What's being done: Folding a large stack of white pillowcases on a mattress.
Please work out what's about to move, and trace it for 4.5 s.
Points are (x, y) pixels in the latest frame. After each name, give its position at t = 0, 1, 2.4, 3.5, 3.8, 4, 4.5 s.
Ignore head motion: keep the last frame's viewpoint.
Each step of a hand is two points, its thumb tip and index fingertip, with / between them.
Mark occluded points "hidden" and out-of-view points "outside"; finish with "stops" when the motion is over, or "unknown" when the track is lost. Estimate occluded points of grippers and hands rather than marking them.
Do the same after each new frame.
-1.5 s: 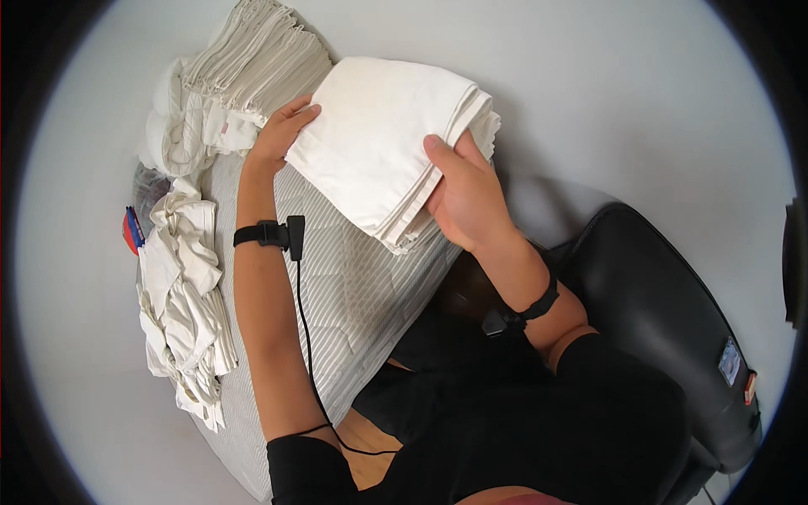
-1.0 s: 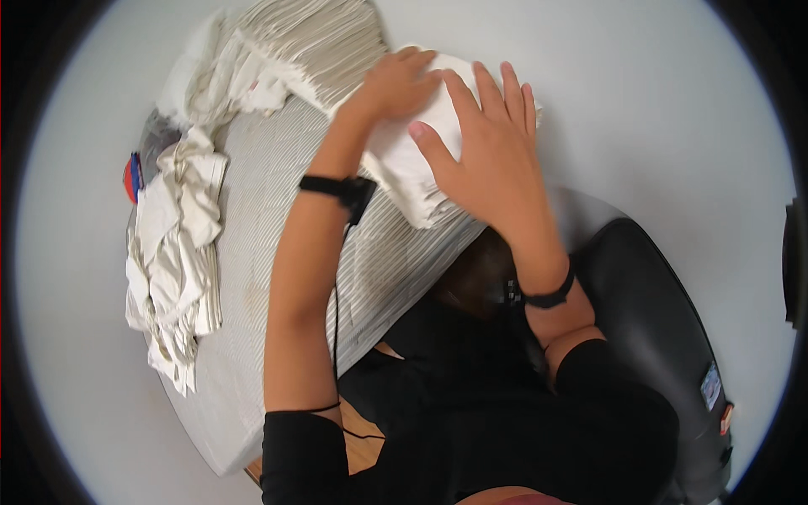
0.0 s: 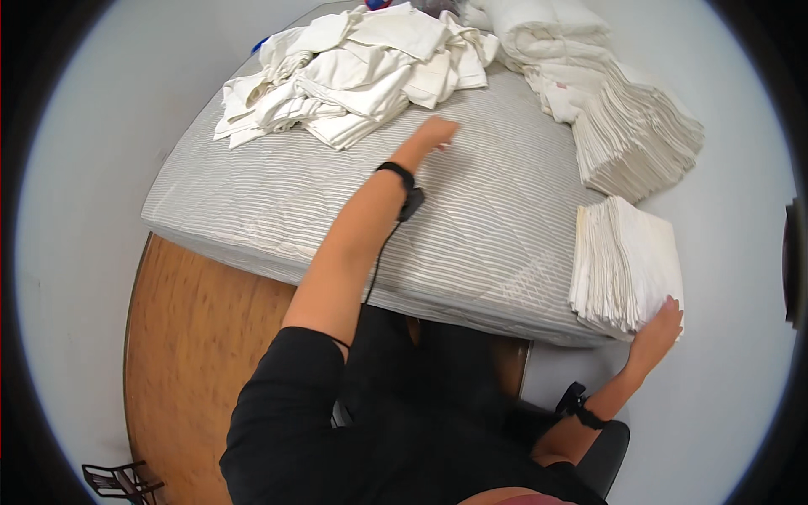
white pillowcase: (399, 32) (411, 30) (431, 154) (430, 156) (406, 136) (412, 150) (424, 173)
left hand: (456, 128)/(449, 138) (366, 122)/(380, 126) (420, 157)/(422, 157) (383, 127)/(390, 125) (313, 106)/(329, 96) (265, 120)/(279, 106) (341, 127)/(348, 127)
right hand: (656, 301)/(668, 295) (427, 59)/(429, 43) (441, 181)/(440, 184) (487, 155)/(485, 160) (547, 153)/(545, 153) (579, 167)/(577, 167) (509, 160)/(516, 147)

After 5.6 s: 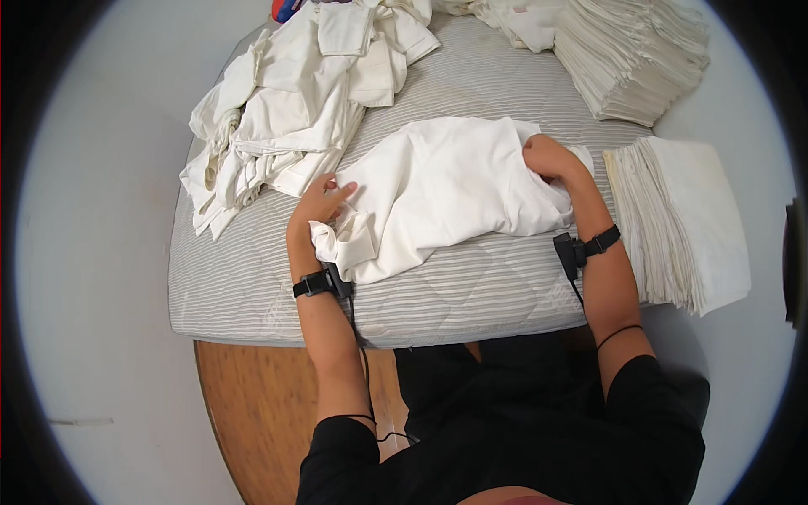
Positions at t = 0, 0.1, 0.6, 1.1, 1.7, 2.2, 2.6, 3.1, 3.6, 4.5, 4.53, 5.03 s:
white pillowcase: (442, 189) (439, 188) (432, 247) (422, 217) (436, 241) (424, 295) (455, 296) (449, 278) (436, 256) (431, 240) (433, 240) (444, 256)
left hand: (346, 177)/(330, 175) (365, 191)/(348, 181) (374, 335)/(373, 288) (337, 303)/(357, 285) (310, 352)/(315, 323) (297, 393)/(311, 377) (355, 379)/(360, 383) (351, 217)/(367, 219) (269, 162)/(277, 159) (288, 196)/(294, 201) (292, 200)/(299, 206) (323, 314)/(330, 316)
right hand: (509, 142)/(531, 160) (494, 178)/(513, 179) (525, 233)/(506, 209) (483, 195)/(500, 189) (553, 289)/(511, 284) (574, 314)/(560, 281) (607, 336)/(613, 340) (483, 150)/(467, 162) (526, 66)/(520, 69) (515, 105)/(519, 121) (521, 111)/(524, 126) (573, 256)/(573, 263)

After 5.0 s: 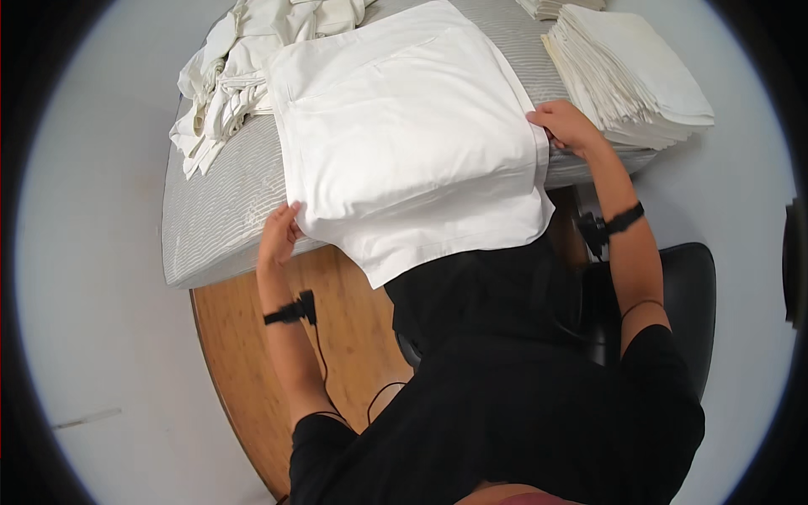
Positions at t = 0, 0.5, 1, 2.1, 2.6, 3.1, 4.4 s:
white pillowcase: (410, 141) (421, 146) (424, 173) (399, 112) (396, 116) (432, 193) (413, 192)
left hand: (301, 205)/(307, 209) (354, 257)/(356, 253) (343, 290)/(353, 284) (280, 221)/(289, 232) (275, 239)/(276, 232) (291, 330)/(295, 329) (248, 265)/(248, 258)
right hand: (528, 116)/(532, 127) (543, 195)/(541, 187) (563, 225)/(571, 226) (547, 114)/(550, 116) (561, 127)/(566, 137) (608, 270)/(611, 269) (586, 108)/(588, 104)

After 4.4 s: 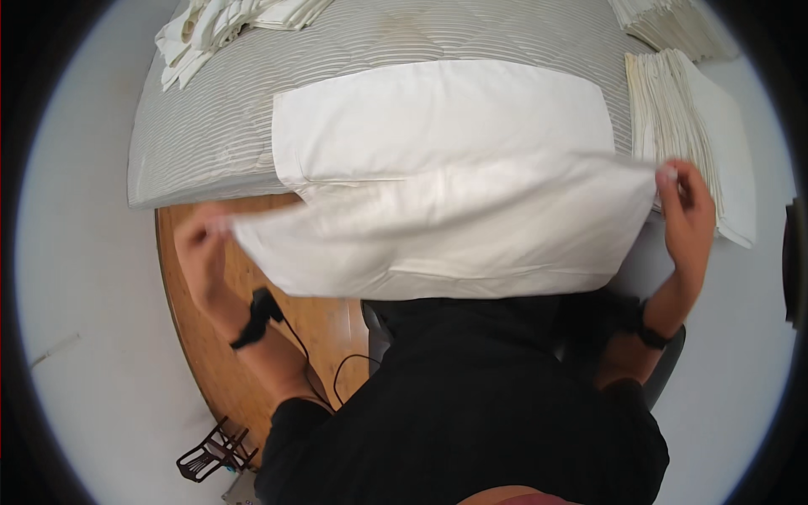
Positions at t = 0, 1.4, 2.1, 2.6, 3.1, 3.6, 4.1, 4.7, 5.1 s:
white pillowcase: (444, 189) (462, 205) (462, 226) (453, 175) (440, 82) (482, 92) (482, 92) (482, 92) (458, 79)
left hand: (228, 228)/(228, 218) (129, 58)/(141, 46) (207, 161)/(210, 150) (225, 113)/(224, 105) (284, 63)/(281, 61) (426, 87)/(424, 61) (366, 82)/(358, 59) (294, 85)/(285, 67) (303, 131)/(314, 102)

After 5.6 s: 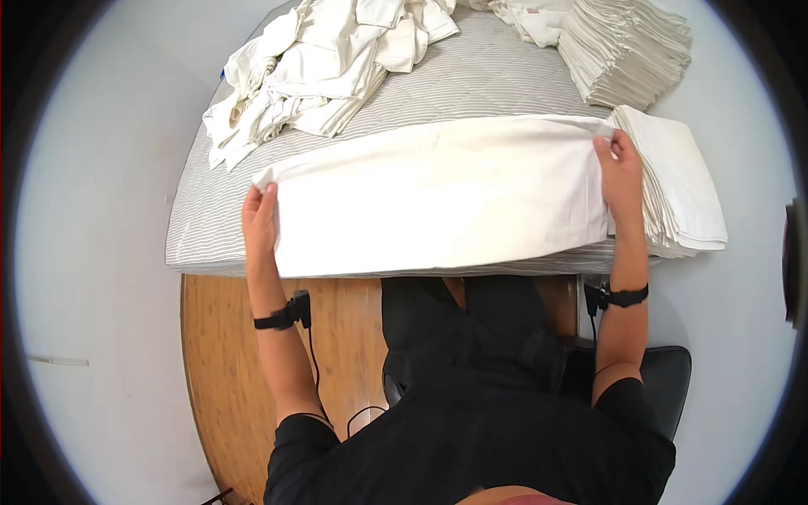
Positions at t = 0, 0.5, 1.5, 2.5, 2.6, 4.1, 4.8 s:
white pillowcase: (442, 196) (429, 202) (362, 208) (544, 178) (554, 174) (685, 170) (685, 170)
yellowed white pillowcase: hidden hidden hidden hidden hidden (368, 24) (305, 27)
left hand: (275, 186)/(278, 178) (319, 206)/(320, 194) (323, 205)/(330, 201) (457, 137)/(470, 150) (463, 136)/(479, 147) (565, 93)/(558, 80) (358, 80)/(361, 93)
right hand: (599, 140)/(597, 135) (576, 192)/(579, 191) (339, 283)/(342, 269) (627, 154)/(577, 125) (636, 152)/(587, 122) (684, 232)/(688, 221) (394, 135)/(394, 145)

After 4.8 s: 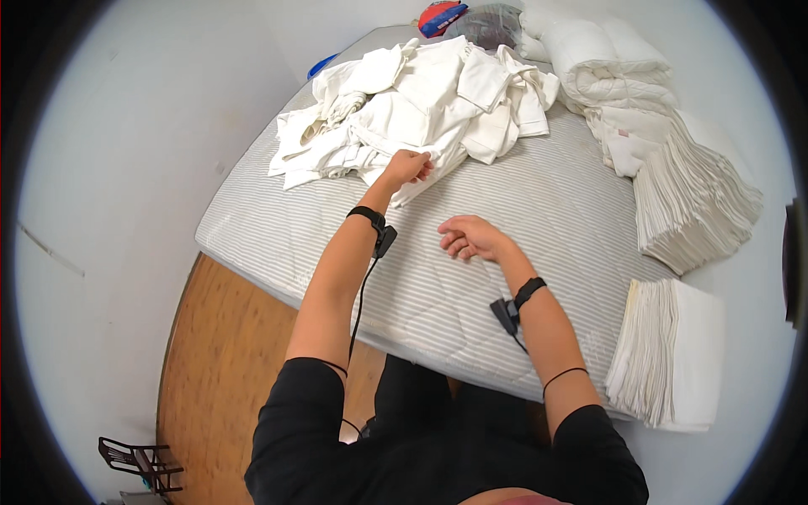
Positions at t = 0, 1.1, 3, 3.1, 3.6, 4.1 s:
yellowed white pillowcase: (398, 130) (535, 160) (438, 429) outside (436, 347) (429, 392)
left hand: (430, 155)/(429, 169) (396, 130)/(410, 122) (343, 425)/(369, 399) (344, 410)/(362, 382) (341, 381)/(339, 381) (349, 289)/(342, 296)
right hand: (447, 231)/(444, 239) (465, 197)/(448, 219) outside (521, 11)/(522, 16) (551, 300)/(566, 292) (588, 216)/(590, 223)

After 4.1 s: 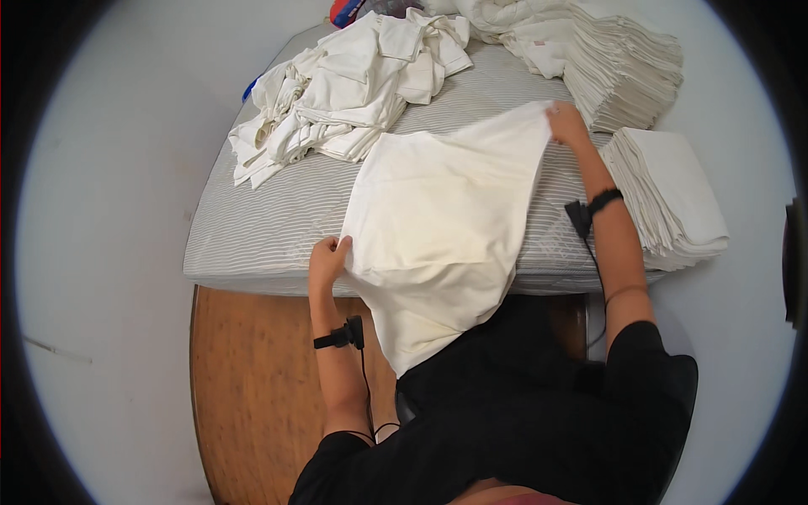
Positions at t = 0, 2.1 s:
left hand: (346, 239)/(342, 250) (355, 115)/(350, 116)
right hand: (543, 111)/(548, 118) (553, 101)/(558, 101)

